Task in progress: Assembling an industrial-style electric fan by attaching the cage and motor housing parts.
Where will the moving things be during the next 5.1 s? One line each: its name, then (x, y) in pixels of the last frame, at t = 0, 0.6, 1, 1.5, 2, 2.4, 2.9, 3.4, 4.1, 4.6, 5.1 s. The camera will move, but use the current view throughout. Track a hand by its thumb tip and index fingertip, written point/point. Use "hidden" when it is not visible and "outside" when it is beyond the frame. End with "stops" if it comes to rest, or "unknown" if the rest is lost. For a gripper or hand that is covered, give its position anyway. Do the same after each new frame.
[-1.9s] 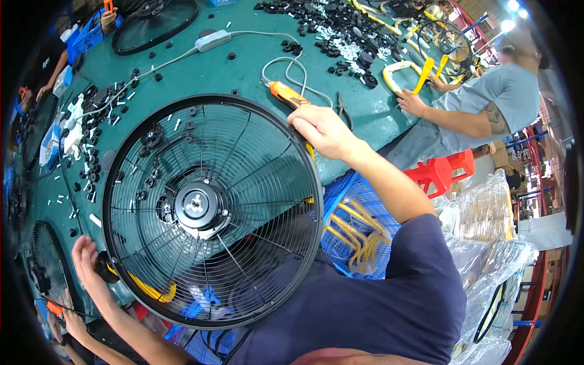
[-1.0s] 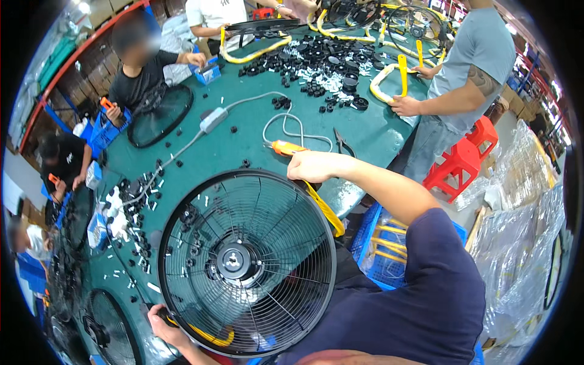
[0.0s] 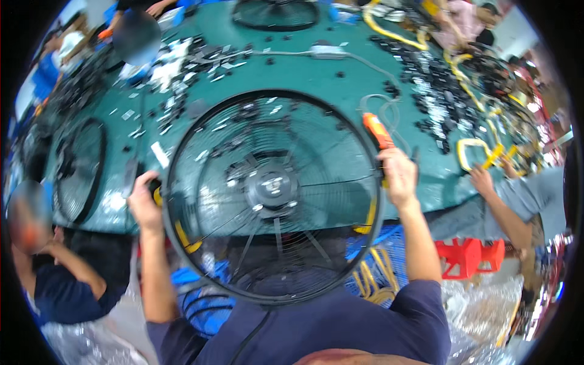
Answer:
black fan cage with motor and yellow stand: (272, 194) (268, 197) (269, 199) (273, 198) (273, 200) (275, 200) (275, 200) (285, 199) (285, 195) (279, 195) (278, 194)
left hand: (140, 182)/(156, 176) (144, 180)/(157, 173) (147, 176)/(158, 171) (148, 174)/(157, 176) (150, 173)/(157, 170) (145, 168)/(155, 180) (146, 165)/(153, 177) (140, 164)/(151, 170) (143, 169)/(158, 172) (150, 167)/(162, 173) (154, 169)/(161, 172)

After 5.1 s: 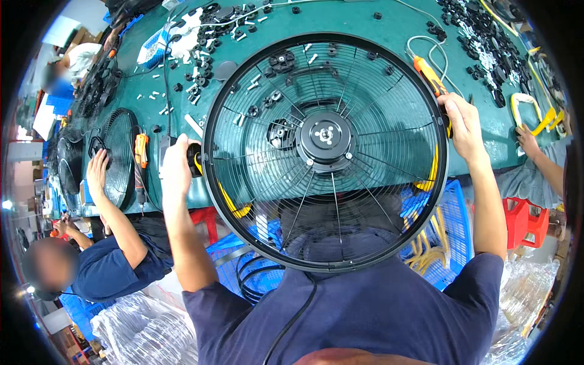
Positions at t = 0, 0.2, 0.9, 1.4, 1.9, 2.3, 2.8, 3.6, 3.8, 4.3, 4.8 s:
black fan cage with motor and yellow stand: (325, 151) (327, 149) (324, 150) (321, 146) (305, 152) (310, 147) (326, 139) (315, 141) (321, 147) (329, 145) (324, 151)
black round fan grille with motor housing: hidden hidden (193, 19) (193, 19) (188, 22) (182, 31) outside (474, 26) (472, 31) (463, 24) (463, 24)
black round fan grille with motor housing: (117, 157) (117, 157) (117, 157) (117, 157) (117, 157) (117, 157) (117, 157) (117, 157) (117, 157) (117, 157) (227, 17)
left hand: (188, 142)/(197, 143) (188, 153)/(191, 139) (175, 157)/(191, 138) (180, 166)/(207, 141) (184, 164)/(209, 141) (187, 160)/(213, 142) (189, 153)/(207, 138) (149, 68)/(179, 72) (156, 130)/(166, 117) (181, 168)/(201, 147) (180, 165)/(207, 144)
right hand: (448, 103)/(442, 104) (448, 100)/(441, 102) (443, 103)/(441, 100) (247, 32)/(240, 5) (191, 40)/(173, 20) (206, 55)/(190, 39) (244, 26)/(231, 4) (460, 53)/(464, 32) (465, 61)/(470, 42) outside/(320, 10) (225, 73)/(230, 51)

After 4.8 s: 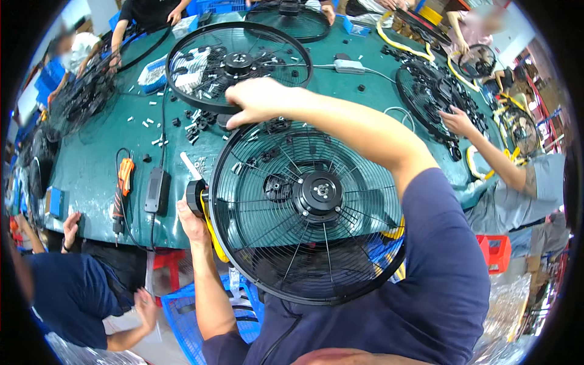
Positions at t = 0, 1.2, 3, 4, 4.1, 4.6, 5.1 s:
black fan cage with motor and yellow stand: (312, 205) (295, 198) (310, 204) (316, 206) (318, 205) (325, 200) (324, 199)
black round fan grille with motor housing: (239, 66) (441, 68) (451, 81) hidden hidden hidden hidden
left hand: (175, 202)/(201, 186) (157, 198)/(185, 192) (171, 169)/(191, 182) (184, 189)/(196, 180) (180, 190)/(189, 178) (178, 194)/(194, 185) (181, 177)/(192, 187)
right hand: (234, 121)/(239, 101) (463, 62)/(461, 60) (445, 132)/(437, 124) (425, 167)/(413, 161) (422, 167)/(412, 161) (411, 162)/(405, 165) (415, 172)/(410, 166)

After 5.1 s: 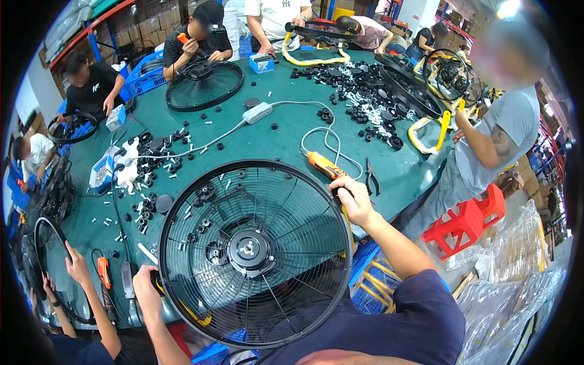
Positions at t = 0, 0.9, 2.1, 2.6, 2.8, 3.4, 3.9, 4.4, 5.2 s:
black fan cage with motor and yellow stand: (255, 253) (255, 253) (245, 264) (246, 264) (250, 262) (246, 262) (252, 258) stops
left hand: (140, 267)/(153, 272) (145, 272)/(154, 270) (143, 268)/(157, 268) (143, 264)/(162, 272) (142, 273)/(155, 268) (143, 270)/(152, 267) (139, 264)/(156, 272) (137, 267)/(144, 263) (139, 264)/(147, 264)
right hand: (340, 191)/(333, 187) (332, 182)/(329, 188) (343, 178)/(334, 180) (340, 179)/(332, 180) (332, 176)/(334, 186) (342, 176)/(335, 179) (342, 189)/(334, 185) (330, 183)/(329, 180) (336, 189)/(328, 181)

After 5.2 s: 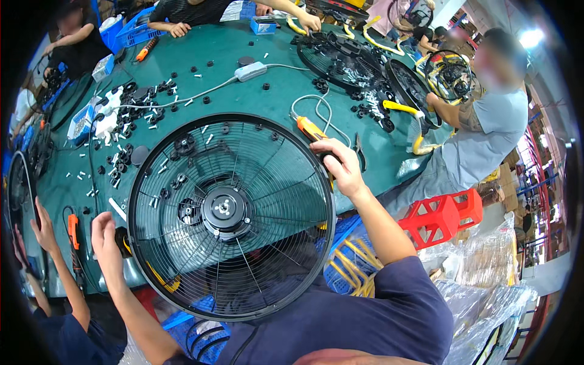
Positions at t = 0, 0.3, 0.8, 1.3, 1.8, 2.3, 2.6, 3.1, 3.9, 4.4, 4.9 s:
left hand: (108, 220)/(116, 221) (113, 222)/(128, 229) (108, 216)/(119, 225) (116, 221)/(130, 230) (118, 220)/(131, 227) (110, 210)/(119, 213) (118, 218)/(130, 228) (116, 218)/(129, 227) (115, 221)/(126, 228) (107, 214)/(111, 212) (104, 210)/(123, 220)
right hand: (324, 155)/(317, 146) (323, 145)/(317, 150) (338, 152)/(322, 146) (323, 137)/(322, 148) (328, 140)/(325, 147) (332, 151)/(321, 149) (323, 145)/(323, 153) (327, 153)/(317, 148) (322, 142)/(315, 147) (321, 149)/(315, 152) (320, 151)/(316, 153)

